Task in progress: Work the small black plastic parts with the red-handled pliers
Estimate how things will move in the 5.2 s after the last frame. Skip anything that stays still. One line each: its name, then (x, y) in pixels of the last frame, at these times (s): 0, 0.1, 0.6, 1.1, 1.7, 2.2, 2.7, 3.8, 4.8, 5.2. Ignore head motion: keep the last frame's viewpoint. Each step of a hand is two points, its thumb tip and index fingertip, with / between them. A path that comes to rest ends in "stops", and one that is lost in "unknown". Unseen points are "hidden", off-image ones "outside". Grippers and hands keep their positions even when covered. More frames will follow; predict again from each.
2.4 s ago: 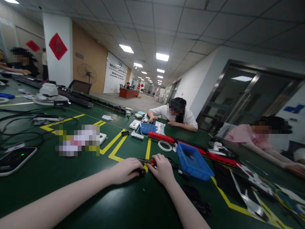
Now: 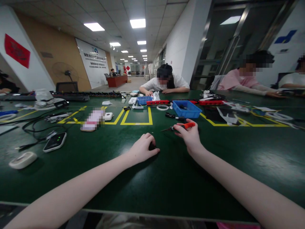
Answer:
red-handled needle-nose pliers: (179, 127) (179, 127) (180, 127) (180, 132) (178, 133) (175, 135) (175, 136) (171, 137) stops
left hand: (159, 150)/(154, 146) (158, 150)/(156, 143) (157, 147)/(156, 145) (159, 151)/(156, 150) (159, 150)/(156, 150) (159, 149)/(155, 150) (160, 149)/(152, 151) (158, 146)/(152, 152) stops
right hand: (174, 125)/(185, 119) (174, 125)/(187, 120) (182, 119)/(185, 119) (180, 123)/(183, 120) (177, 125)/(182, 122) (174, 127)/(179, 125) (176, 132)/(180, 125) (172, 132)/(177, 123) (173, 129)/(180, 123) (173, 132)/(179, 123)

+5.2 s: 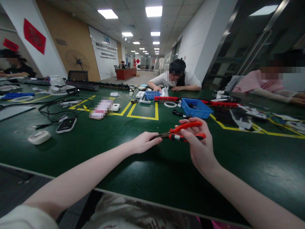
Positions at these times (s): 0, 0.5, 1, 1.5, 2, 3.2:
red-handled needle-nose pliers: (178, 133) (178, 134) (167, 143) (172, 138) (180, 133) (169, 128)
small black plastic part: (154, 137) (154, 138) (150, 138) (151, 139) (150, 139) (148, 133)
left hand: (163, 139)/(158, 144) (163, 141)/(157, 144) (156, 143)/(150, 140) (158, 145)/(154, 141) (155, 147)/(155, 137) (153, 135)/(154, 133)
right hand: (182, 128)/(190, 120) (182, 130)/(189, 120) (166, 151)/(174, 135) (171, 142)/(181, 127) (184, 124)/(190, 119) (169, 134)/(178, 121)

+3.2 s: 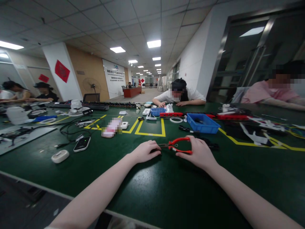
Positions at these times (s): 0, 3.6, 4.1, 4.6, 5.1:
left hand: (160, 153)/(161, 151) (155, 150)/(156, 148) stops
right hand: (176, 152)/(184, 138) (180, 152)/(176, 142) (177, 153)/(172, 143) (174, 156)/(174, 148) (174, 154)/(174, 147)

